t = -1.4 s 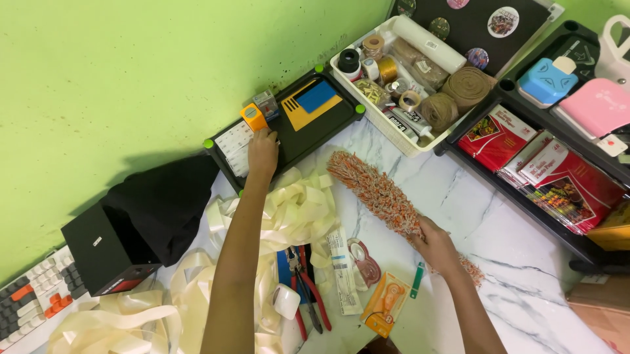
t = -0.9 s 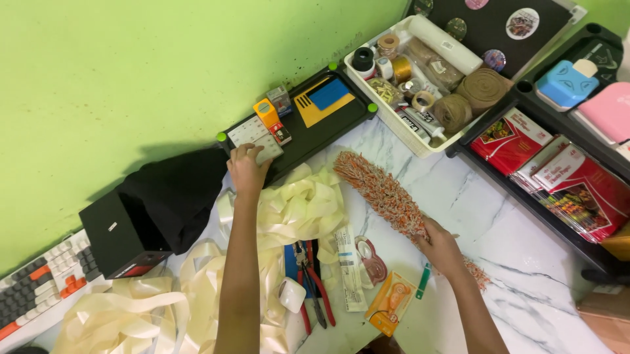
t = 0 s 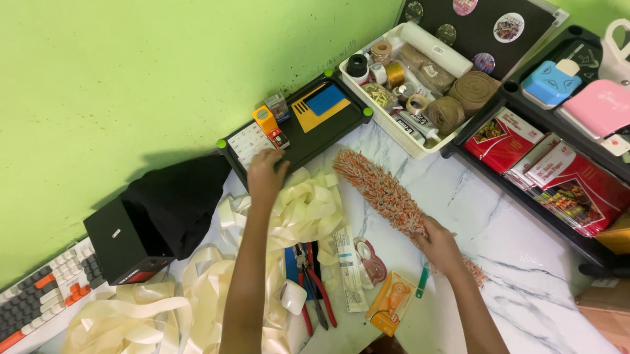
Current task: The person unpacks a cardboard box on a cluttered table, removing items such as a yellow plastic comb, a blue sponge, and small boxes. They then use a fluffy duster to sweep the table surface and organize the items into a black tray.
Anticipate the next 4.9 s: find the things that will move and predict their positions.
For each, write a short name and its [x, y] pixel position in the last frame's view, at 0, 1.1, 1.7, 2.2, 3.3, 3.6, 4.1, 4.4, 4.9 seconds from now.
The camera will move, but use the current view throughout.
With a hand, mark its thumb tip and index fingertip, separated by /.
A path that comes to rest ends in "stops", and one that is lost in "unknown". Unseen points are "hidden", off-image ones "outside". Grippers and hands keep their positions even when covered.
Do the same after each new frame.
fluffy orange and white duster: [396, 205] [454, 256] [449, 258] [393, 248] [416, 205] [409, 206] [409, 213] [411, 210] [411, 205]
flat orange packet: [389, 303] [385, 308] [397, 287] [367, 254] [321, 116] [339, 106] [337, 113] [343, 111] [342, 120]
left hand: [287, 163]/[281, 153] [389, 294]/[394, 275] [396, 283]/[399, 259] [366, 227]/[387, 222] [317, 119]/[313, 111] [329, 105]/[325, 102] [325, 105]/[326, 103] [335, 108]/[334, 102] [365, 256]/[374, 239]
right hand: [414, 234]/[420, 213] [464, 293]/[478, 269] [462, 304]/[471, 279] [424, 302]/[425, 278] [427, 243]/[436, 222] [422, 243]/[431, 223] [423, 249]/[431, 227] [423, 247]/[433, 228] [420, 238]/[432, 217]

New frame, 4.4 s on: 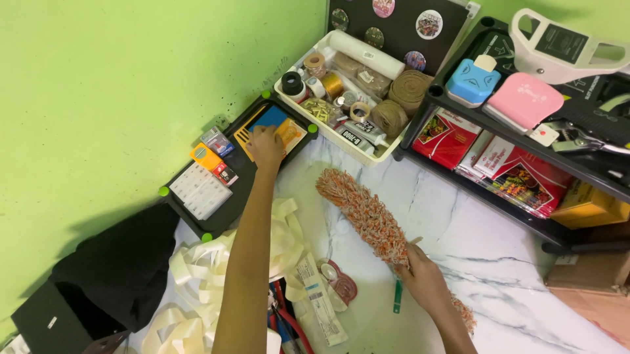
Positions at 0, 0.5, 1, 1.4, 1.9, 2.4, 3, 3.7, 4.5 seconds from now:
fluffy orange and white duster: [378, 228] [378, 230] [388, 257] [408, 271] [420, 268] [377, 274] [396, 246] [389, 275] [397, 295]
flat orange packet: [287, 136] [287, 152] stops
pink and white correction tape pack: [338, 281] [344, 289] [347, 298] [347, 261] [342, 229] [325, 215] [326, 213] [308, 267] outside
left hand: [279, 134]/[276, 127] [341, 291]/[346, 270] [339, 306]/[346, 285] [344, 254]/[341, 242] [324, 225]/[319, 209] [318, 208]/[322, 192] [337, 230]/[309, 196] [319, 279]/[285, 250] outside
right hand: [398, 266]/[404, 242] [392, 260]/[400, 234] [404, 286]/[412, 259] [424, 302]/[430, 274] [429, 299]/[433, 277] [398, 306]/[397, 286] [411, 282]/[417, 257] [397, 289]/[399, 255] outside

